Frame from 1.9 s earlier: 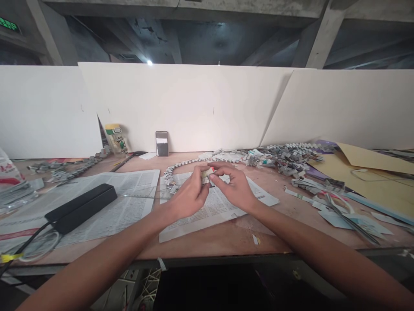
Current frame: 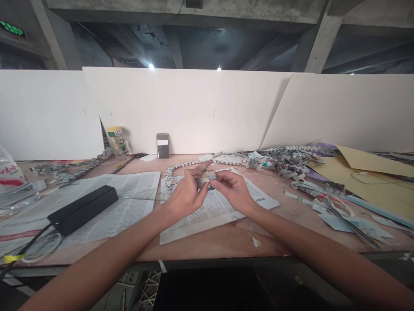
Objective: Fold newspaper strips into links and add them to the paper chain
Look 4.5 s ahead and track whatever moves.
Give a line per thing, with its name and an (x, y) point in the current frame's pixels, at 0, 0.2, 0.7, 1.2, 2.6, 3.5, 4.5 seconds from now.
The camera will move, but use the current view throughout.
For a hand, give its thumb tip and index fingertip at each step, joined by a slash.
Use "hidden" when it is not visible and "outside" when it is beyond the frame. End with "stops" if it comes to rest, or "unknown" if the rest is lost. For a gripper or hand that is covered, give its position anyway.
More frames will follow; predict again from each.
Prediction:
folded newspaper link chain: (175, 169) (174, 169) (175, 169) (176, 168) (211, 192) (213, 203) (216, 198)
left hand: (207, 184)/(203, 180) (207, 186)/(202, 182) (208, 185)/(202, 182) (210, 187)/(202, 179) (213, 162)/(208, 164) (219, 176)/(219, 177) (218, 176)/(219, 174)
right hand: (212, 181)/(213, 181) (212, 181)/(214, 186) (214, 181)/(215, 186) (216, 180)/(215, 182) (218, 166)/(217, 169) (220, 174)/(221, 180) (222, 178)/(219, 176)

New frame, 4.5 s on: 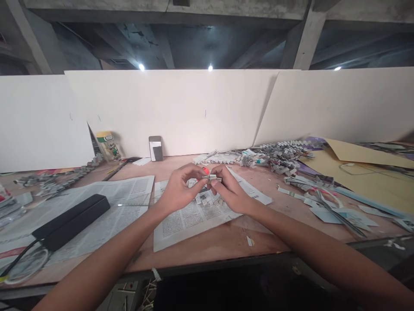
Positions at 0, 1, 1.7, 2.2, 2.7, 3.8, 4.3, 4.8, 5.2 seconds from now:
folded newspaper link chain: (207, 201) (204, 194) (206, 198) (202, 203) (184, 170) (181, 160) (195, 166) (209, 149) (207, 154)
left hand: (209, 179)/(209, 177) (202, 189)/(208, 191) (202, 182)/(206, 183) (205, 174)/(208, 173) (210, 136)/(209, 133) (164, 113)/(158, 108) unknown
right hand: (213, 181)/(210, 179) (210, 192)/(210, 188) (209, 187)/(207, 182) (211, 177)/(206, 175) (208, 132)/(207, 141) (226, 161)/(224, 156) (259, 121)/(265, 118) (266, 138)/(268, 138) (210, 175)/(210, 168)

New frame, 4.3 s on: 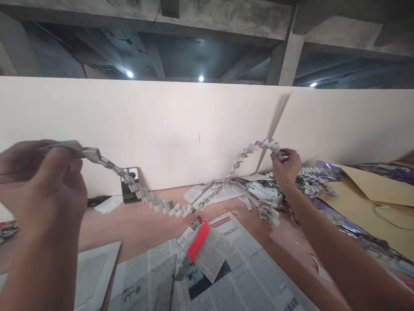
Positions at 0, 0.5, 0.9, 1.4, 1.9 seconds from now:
folded newspaper link chain: (186, 211) (207, 190) (203, 196) (200, 197) (185, 222)
small cut newspaper piece: (210, 254) (210, 254) (210, 254) (215, 231) (200, 199)
right hand: (272, 151)/(278, 145) (279, 170)/(280, 169) (211, 242)/(208, 220) (220, 216)/(220, 217) (211, 196)/(209, 195)

